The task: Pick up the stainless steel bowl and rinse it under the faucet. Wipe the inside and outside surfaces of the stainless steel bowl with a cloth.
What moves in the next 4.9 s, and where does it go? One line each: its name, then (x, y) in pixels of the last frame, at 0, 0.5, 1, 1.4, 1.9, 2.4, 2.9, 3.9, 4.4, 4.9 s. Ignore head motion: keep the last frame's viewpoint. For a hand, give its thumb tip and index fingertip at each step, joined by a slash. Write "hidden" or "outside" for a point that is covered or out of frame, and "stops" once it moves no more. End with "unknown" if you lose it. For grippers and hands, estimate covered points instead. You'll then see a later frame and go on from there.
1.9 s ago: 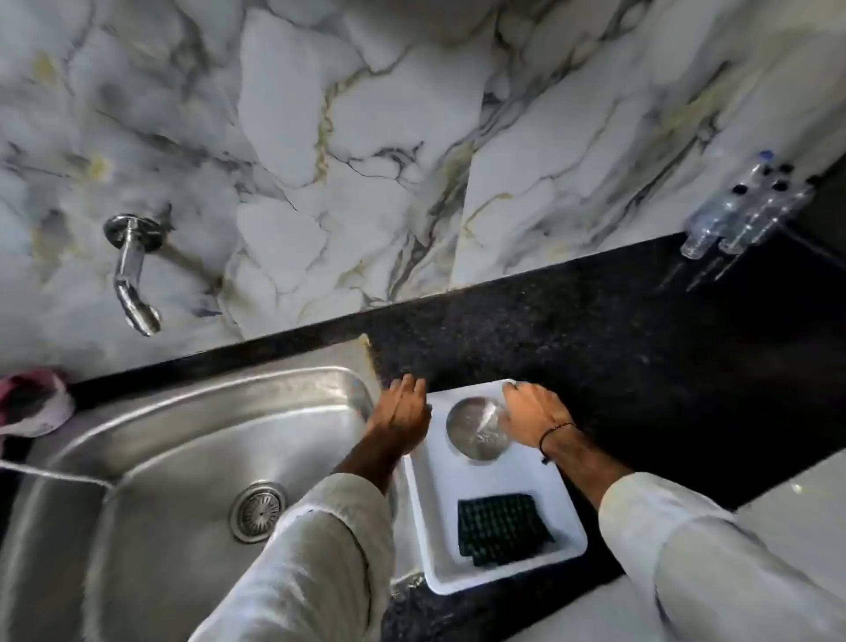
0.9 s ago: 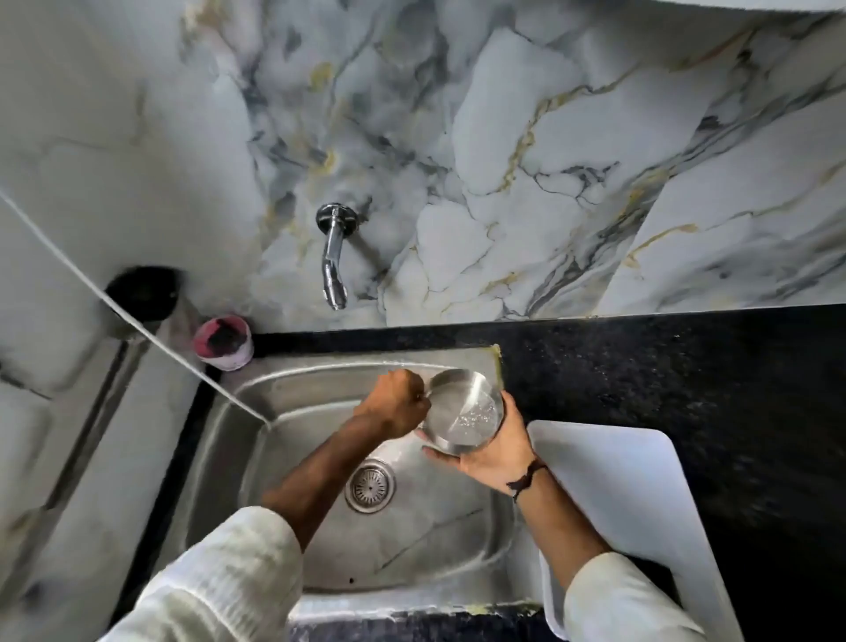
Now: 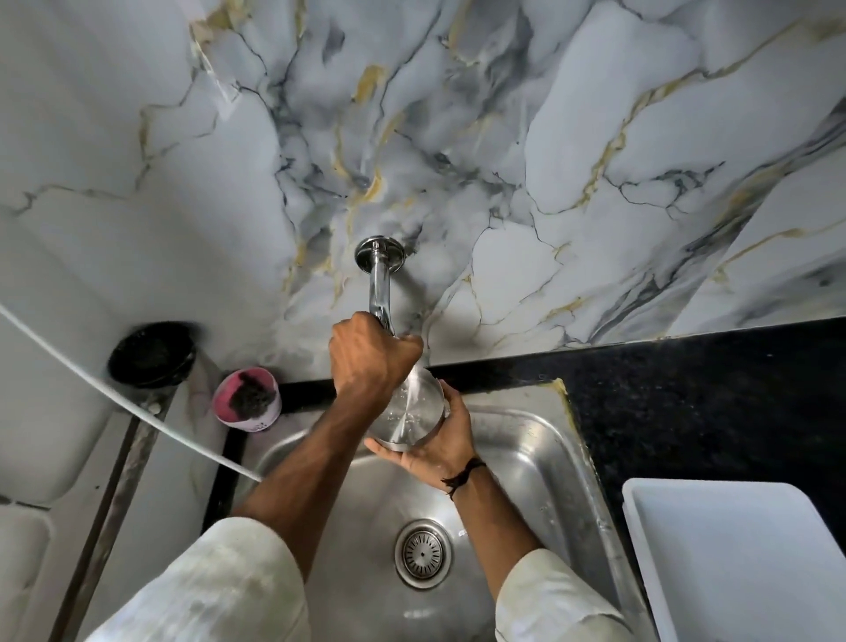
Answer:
stainless steel bowl: (411, 408) (416, 379) (414, 391) (405, 406) (409, 421) (416, 404) (394, 394) (379, 400) (355, 487) (499, 607)
green checkered cloth: (673, 592) (673, 592) (673, 592) (673, 592) hidden hidden hidden hidden (577, 596) outside
left hand: (411, 338)/(388, 355) (404, 323)/(397, 325) (415, 330)/(408, 332) (403, 338)/(400, 339) (408, 345)/(404, 348) (411, 330)/(406, 333) (400, 328)/(374, 338) (409, 398)/(375, 371) (371, 474)/(353, 475) (492, 575)/(504, 600)
right hand: (426, 378)/(381, 393) (438, 354)/(397, 369) (431, 365)/(398, 383) (418, 377)/(388, 392) (393, 407)/(420, 387) (422, 371)/(413, 401) (414, 365)/(371, 393) (443, 367)/(442, 366) (577, 562)/(565, 503) outside

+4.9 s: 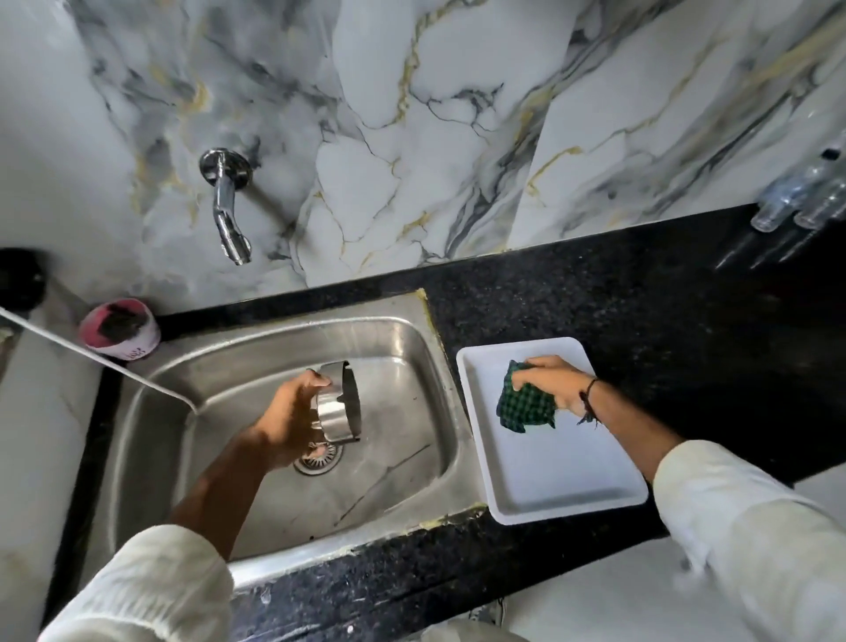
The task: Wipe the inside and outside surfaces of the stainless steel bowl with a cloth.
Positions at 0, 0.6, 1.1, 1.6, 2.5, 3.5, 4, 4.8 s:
stainless steel bowl: (337, 402) (356, 363) (284, 311) (234, 312) (236, 312) (251, 305) (242, 278) (310, 325)
green checkered cloth: (525, 400) (358, 361) (231, 314) (156, 316) (202, 286) (233, 294) (218, 235) (258, 272)
left hand: (329, 383)/(344, 399) (325, 324)/(374, 350) (238, 271)/(302, 292) (174, 276)/(249, 285) (186, 274)/(259, 286) (191, 260)/(273, 280) (202, 249)/(266, 252) (288, 300)/(307, 296)
right hand: (514, 391)/(513, 387) (353, 369)/(389, 395) (286, 317)/(265, 328) (189, 321)/(259, 348) (241, 311)/(248, 313) (286, 320)/(274, 301) (253, 271)/(246, 241) (288, 302)/(282, 279)

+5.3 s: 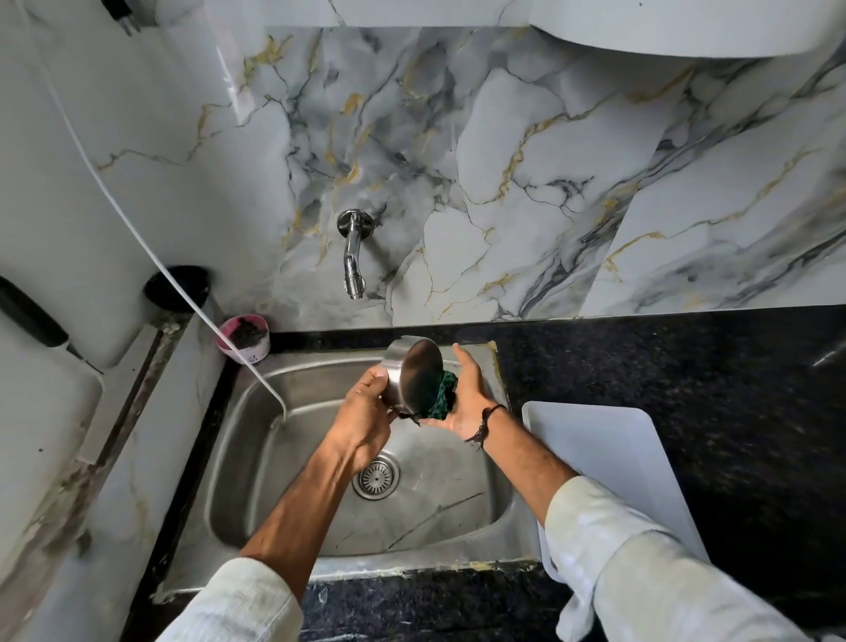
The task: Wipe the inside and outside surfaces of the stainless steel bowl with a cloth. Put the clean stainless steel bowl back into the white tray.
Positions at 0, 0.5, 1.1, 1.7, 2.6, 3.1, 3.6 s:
stainless steel bowl: (412, 376) (397, 383) (384, 389) (407, 382) (475, 386) (672, 432) (672, 432)
green checkered cloth: (440, 394) (411, 418) (422, 367) (425, 433) (507, 447) (609, 507) (632, 537)
left hand: (386, 375)/(399, 376) (392, 402)/(391, 422) (365, 389)/(382, 380) (418, 410)/(419, 420) (440, 401)/(432, 400) (584, 477)/(594, 480) (598, 513)/(580, 505)
right hand: (448, 345)/(416, 378) (437, 357)/(398, 401) (395, 381)/(414, 364) (411, 387)/(411, 393) (505, 443)/(500, 422) (607, 493)/(601, 481) (653, 523)/(650, 503)

